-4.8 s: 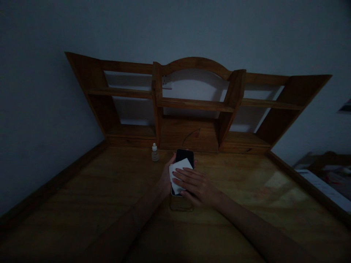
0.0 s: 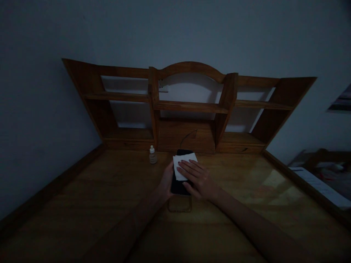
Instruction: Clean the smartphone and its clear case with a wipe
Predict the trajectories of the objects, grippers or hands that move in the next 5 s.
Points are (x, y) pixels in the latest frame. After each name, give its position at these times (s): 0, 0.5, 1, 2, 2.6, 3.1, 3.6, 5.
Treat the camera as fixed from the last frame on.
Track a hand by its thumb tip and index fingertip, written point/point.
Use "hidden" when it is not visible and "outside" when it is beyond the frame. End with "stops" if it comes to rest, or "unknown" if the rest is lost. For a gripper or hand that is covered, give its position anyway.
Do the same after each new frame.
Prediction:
white wipe: (185, 166) (189, 158) (189, 158) (180, 170) (179, 176) (190, 156) (181, 166) (183, 169)
left hand: (178, 160)/(184, 161) (182, 158)/(191, 161) (181, 159)/(191, 160) (178, 161)/(187, 161) (174, 156)/(189, 159) (181, 158)/(191, 161) (177, 161)/(185, 158) (172, 156)/(184, 160)
right hand: (185, 184)/(178, 169) (184, 176)/(182, 158) (185, 174)/(182, 157) (179, 189)/(172, 172) (184, 196)/(173, 181) (187, 172)/(184, 156) (180, 188)/(174, 168) (186, 185)/(177, 174)

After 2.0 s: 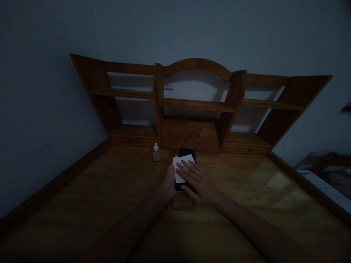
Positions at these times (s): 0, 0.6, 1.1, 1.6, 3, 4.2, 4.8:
white smartphone: (185, 169) (182, 166) (189, 176) (186, 170) (181, 166) (182, 165) (189, 165)
white wipe: (184, 168) (183, 175) (195, 155) (185, 164) (187, 168) (209, 156) (188, 163)
left hand: (181, 159)/(191, 159) (178, 154)/(193, 158) (185, 157)/(195, 160) (181, 159)/(189, 157) (176, 154)/(188, 158) (182, 161)/(187, 159) (180, 155)/(188, 155)
right hand: (183, 187)/(176, 170) (187, 194)/(178, 179) (191, 170)/(188, 154) (183, 186)/(178, 166) (189, 183)/(181, 172) (218, 153)/(212, 153) (188, 179)/(181, 167)

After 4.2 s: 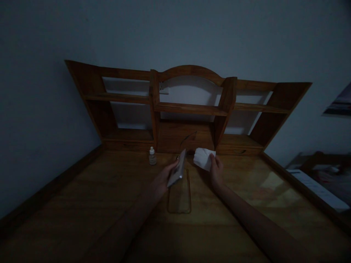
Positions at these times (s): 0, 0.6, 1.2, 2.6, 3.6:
white smartphone: (178, 168) (185, 168) (187, 169) (186, 168) (181, 167)
white wipe: (205, 159) (184, 166) (188, 163) (185, 165) (188, 168)
left hand: (178, 164)/(183, 162) (176, 158)/(184, 158) (175, 158)/(187, 157) (175, 158)/(186, 158) (172, 157)/(183, 156)
right hand: (213, 155)/(208, 156) (184, 182)/(177, 170) (186, 178)/(179, 164) (184, 180)/(176, 168) (189, 175)/(183, 168)

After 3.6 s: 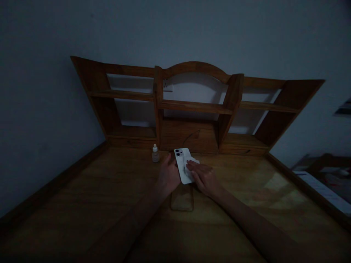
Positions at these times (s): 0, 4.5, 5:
white smartphone: (184, 165) (189, 169) (190, 170)
left hand: (175, 155)/(187, 155) (182, 157)/(191, 153) (184, 159)/(193, 155)
right hand: (192, 174)/(186, 166) (190, 172)/(185, 159) (190, 172)/(185, 159)

